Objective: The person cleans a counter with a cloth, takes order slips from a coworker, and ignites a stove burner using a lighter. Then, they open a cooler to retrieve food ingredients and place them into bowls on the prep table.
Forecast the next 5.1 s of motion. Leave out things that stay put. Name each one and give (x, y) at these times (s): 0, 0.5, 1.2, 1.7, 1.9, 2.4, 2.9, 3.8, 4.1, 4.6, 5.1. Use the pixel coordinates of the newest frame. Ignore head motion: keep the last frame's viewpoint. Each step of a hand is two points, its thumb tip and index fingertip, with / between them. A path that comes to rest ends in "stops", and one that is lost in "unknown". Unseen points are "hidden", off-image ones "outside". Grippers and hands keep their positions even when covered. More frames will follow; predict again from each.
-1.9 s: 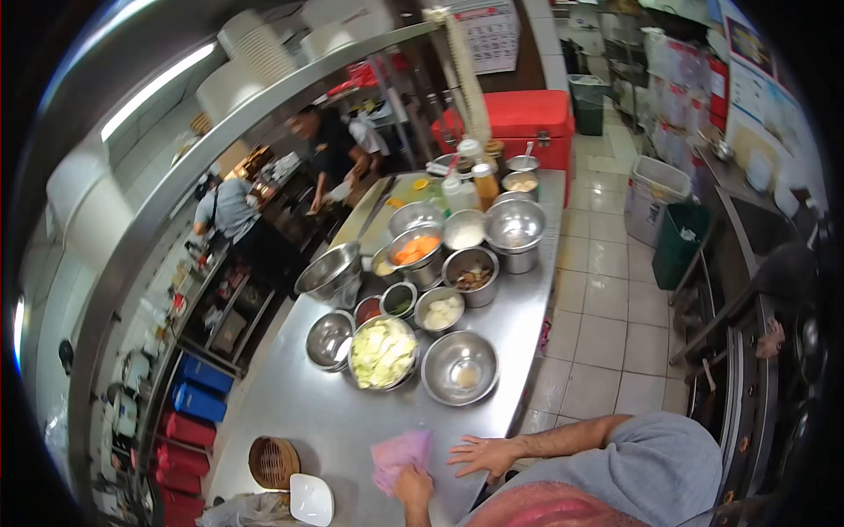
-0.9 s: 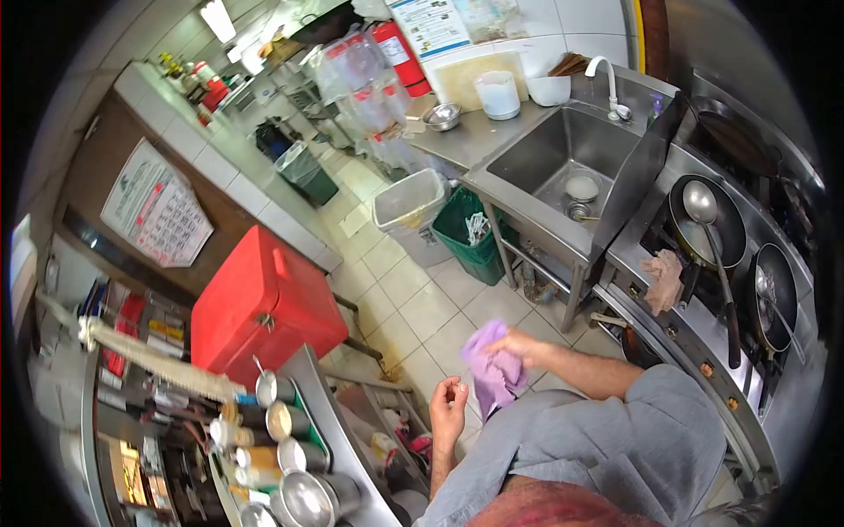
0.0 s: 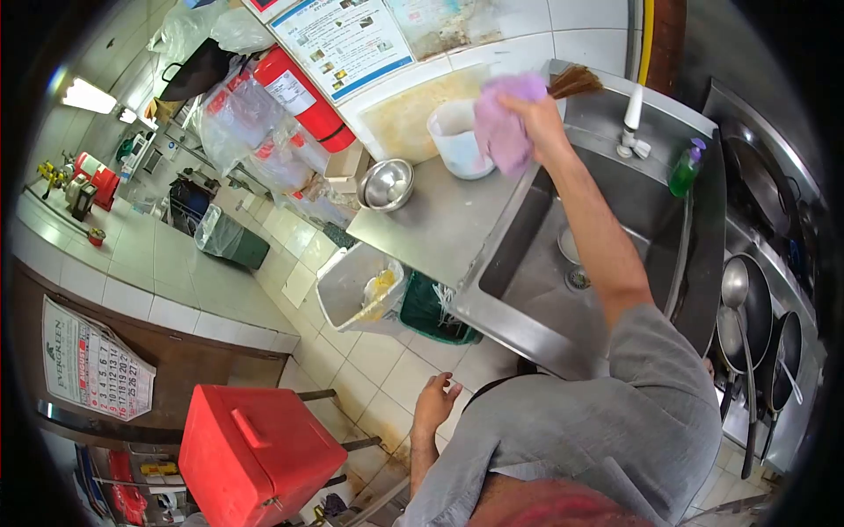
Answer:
purple cleaning cloth: (505, 121) (448, 125) (462, 143) (493, 173) (502, 190) (516, 158) (577, 180) (563, 248) (554, 261) (624, 196) (632, 186)
white cut-open plastic jug: (460, 140) (460, 140) (474, 152) (496, 163) (498, 163) (479, 159) (473, 155) (517, 187) (519, 188) (492, 142) (483, 140)
left hand: (460, 386)/(450, 377) (432, 325)/(427, 316) (392, 262)/(388, 252) (470, 191)/(460, 175) (490, 200)/(482, 189) (483, 192)/(468, 182) (471, 178)/(469, 169) (545, 221)/(541, 222) (549, 220)/(545, 221) (502, 153)/(502, 149) (548, 191)/(552, 174)
right hand: (503, 95)/(500, 93) (453, 131)/(457, 122) (463, 158)/(467, 155) (510, 194)/(510, 196) (508, 193)/(501, 183) (524, 142)/(518, 137) (590, 156)/(590, 158) (563, 225)/(560, 221) (563, 225)/(561, 225) (640, 146)/(641, 158) (639, 144)/(641, 148)

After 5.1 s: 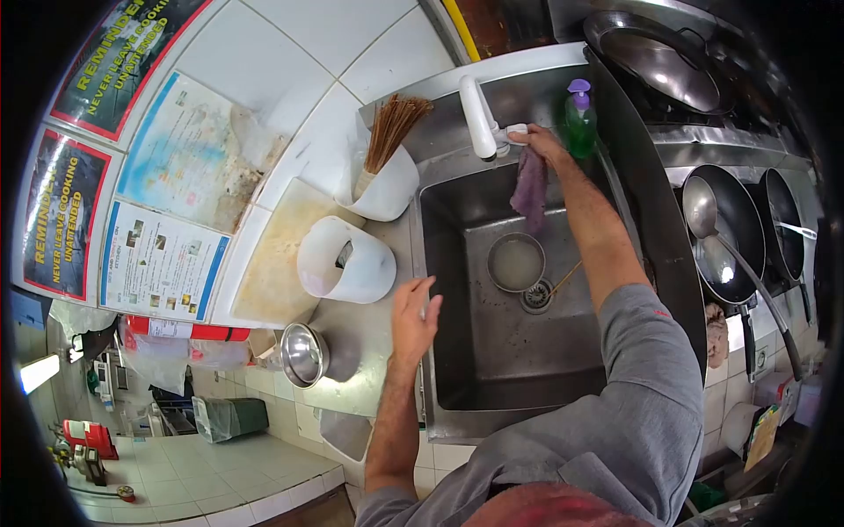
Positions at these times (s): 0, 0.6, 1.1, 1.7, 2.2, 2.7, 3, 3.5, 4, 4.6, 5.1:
purple cleaning cloth: (530, 186) (522, 226) (515, 231) (525, 235) (514, 222) (519, 215) (515, 222) (512, 225) (522, 221) (525, 225) (523, 216)
left hand: (439, 300)/(431, 279) (510, 204)/(508, 194) (506, 199)/(514, 202) (526, 219)/(522, 206) (483, 203)/(486, 195) (533, 201)/(526, 194) (530, 198)/(531, 186) (524, 214)/(518, 210) (502, 225)/(503, 210) (510, 215)/(510, 198) (521, 248)/(523, 217)
right hand: (509, 134)/(514, 132) (505, 184)/(502, 179) (510, 202)/(514, 201) (511, 131)/(517, 121) (515, 207)/(505, 201) (527, 191)/(512, 195) (528, 192)/(515, 183) (500, 240)/(498, 237) (529, 202)/(526, 198) (499, 197)/(500, 195) (511, 164)/(512, 157)

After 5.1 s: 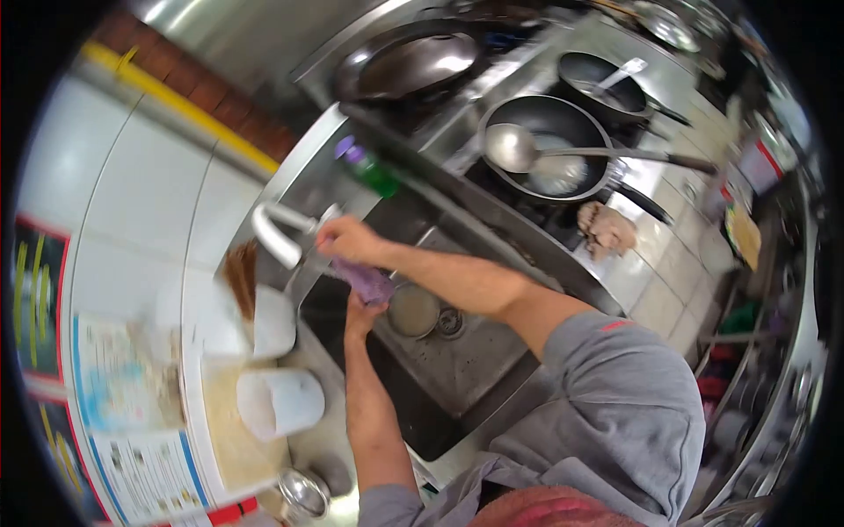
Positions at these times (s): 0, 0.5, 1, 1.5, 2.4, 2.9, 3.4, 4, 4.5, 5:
purple cleaning cloth: (365, 279) (373, 295) (354, 286) (366, 267) (359, 316) (410, 378) (387, 449) outside outside outside
left hand: (387, 302)/(373, 278) (360, 274)/(355, 273) (329, 286)/(350, 271) (375, 262)/(364, 271) (355, 302)/(348, 299) (409, 371)/(404, 372) (394, 452)/(384, 452) outside outside outside
right hand: (321, 252)/(320, 246) (368, 227)/(372, 228) (338, 282)/(335, 283) (366, 247)/(357, 260) (327, 231)/(337, 237) (424, 398)/(415, 399) (416, 463)/(391, 458) outside outside outside

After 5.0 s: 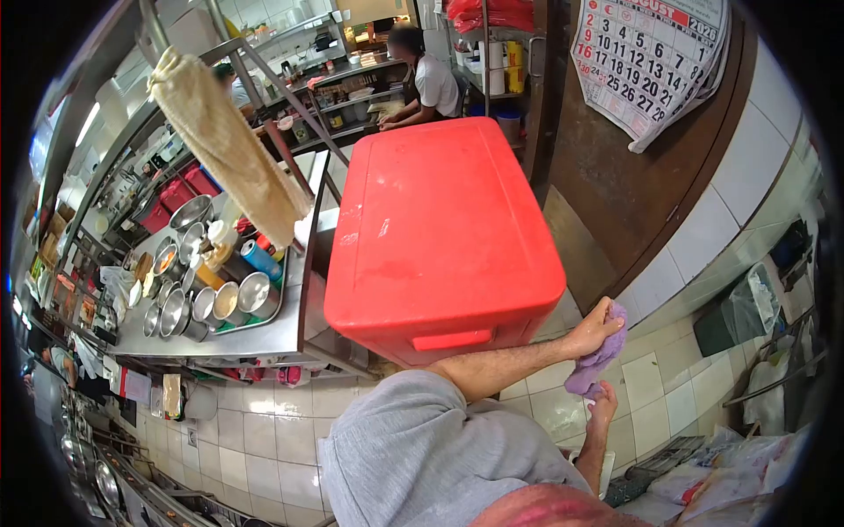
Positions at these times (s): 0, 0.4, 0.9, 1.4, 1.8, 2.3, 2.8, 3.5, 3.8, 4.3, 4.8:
purple cleaning cloth: (597, 350) (638, 309) (627, 266) (616, 275) (607, 248) (629, 215) (605, 179) (513, 104) (502, 82) (457, 87) (396, 99)
left hand: (622, 321)/(613, 316) (652, 299)/(642, 297) (601, 240)/(595, 244) (590, 268)/(572, 272) (591, 238)/(591, 240) (643, 195)/(634, 194) (588, 166)/(576, 173) (519, 105)/(510, 104) (514, 83)/(503, 70) (460, 86)/(450, 84) (381, 111)/(371, 115)
right hand: (598, 391)/(601, 380) (612, 331)/(603, 330) (659, 265)/(645, 257) (635, 253)/(631, 249) (621, 230)/(616, 227) (625, 209)/(615, 214) (611, 164)/(606, 166) (530, 105)/(525, 116) (503, 80)/(493, 83) (456, 80)/(448, 84) (394, 92)/(387, 97)

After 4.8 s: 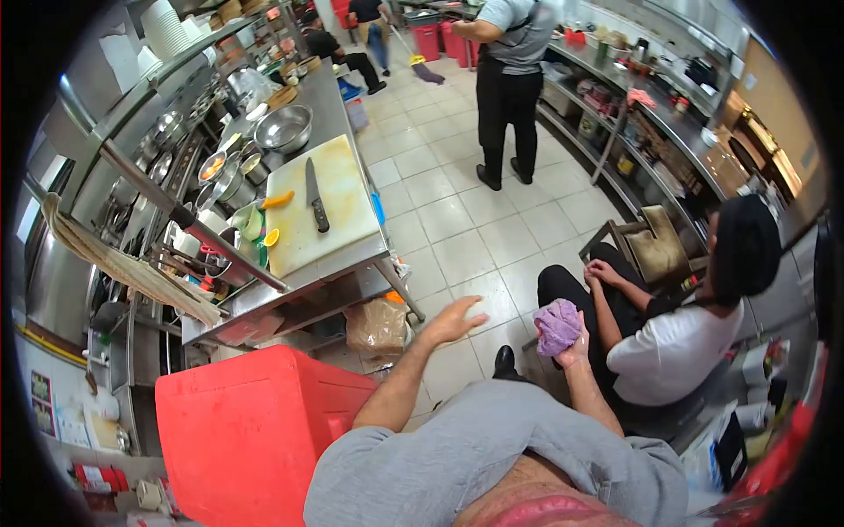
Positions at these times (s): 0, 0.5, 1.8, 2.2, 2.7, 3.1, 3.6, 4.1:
purple cleaning cloth: (558, 327) (494, 200) (435, 110) (432, 113) (449, 117) (433, 110) (463, 120) (423, 110)
white paper order slip: hidden hidden (397, 3) (397, 3) (397, 3) (397, 3) (397, 23) (362, 15)
left hand: (485, 319)/(479, 297) (455, 238)/(443, 233) (410, 113)/(400, 117) (393, 72)/(386, 79) (369, 63)/(367, 64) (383, 56)/(381, 62) (387, 63)/(381, 65) (338, 64)/(331, 66)
right hand: (583, 310)/(559, 303) (508, 181)/(488, 184) (437, 99)/(425, 103) (435, 103)/(424, 107) (452, 107)/(441, 110) (435, 100)/(425, 103) (467, 111)/(457, 113) (422, 100)/(413, 105)

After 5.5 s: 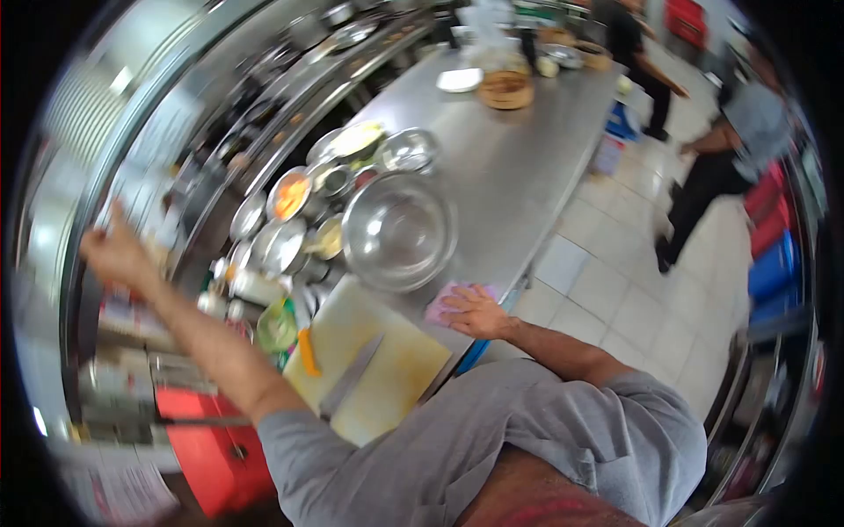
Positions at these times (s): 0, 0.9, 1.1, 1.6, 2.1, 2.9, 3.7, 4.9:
purple cleaning cloth: (459, 304) (492, 261) (525, 182) (596, 91) (606, 80) (571, 303) (460, 339) (481, 182)
left hand: (118, 199)/(101, 232) (444, 124)/(434, 124) (515, 155)/(510, 153) (541, 135)/(537, 134) (551, 152)/(546, 154) (594, 278)/(594, 282) (624, 310)/(625, 312) (610, 312)/(613, 313)
right hand: (453, 326)/(446, 315) (517, 268)/(499, 271) (537, 180)/(525, 176) (587, 82)/(588, 76) (594, 79)/(596, 73) (576, 282)/(572, 296) (475, 340)/(469, 347) (437, 154)/(430, 156)

